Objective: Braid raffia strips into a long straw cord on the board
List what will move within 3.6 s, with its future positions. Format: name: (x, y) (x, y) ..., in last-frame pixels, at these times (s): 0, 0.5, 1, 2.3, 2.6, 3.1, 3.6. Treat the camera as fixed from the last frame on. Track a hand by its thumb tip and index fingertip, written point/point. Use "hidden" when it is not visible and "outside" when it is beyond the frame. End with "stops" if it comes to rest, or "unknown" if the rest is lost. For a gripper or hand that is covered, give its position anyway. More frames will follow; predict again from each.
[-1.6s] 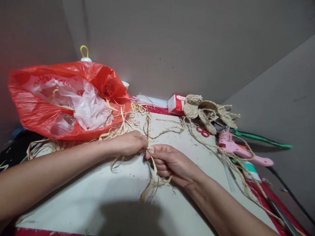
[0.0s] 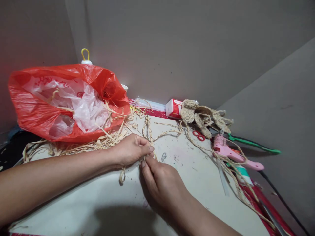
left hand: (156, 151)/(151, 157) (155, 147)/(152, 153) (155, 154)/(152, 163) (147, 164)/(148, 164) (145, 145)/(145, 152) (146, 153)/(143, 164) (147, 156)/(140, 160)
right hand: (143, 165)/(143, 173) (166, 155)/(177, 175) (149, 147)/(154, 163) (146, 152)/(154, 163) (146, 152)/(148, 160) (146, 157)/(147, 166) (149, 159)/(154, 170)

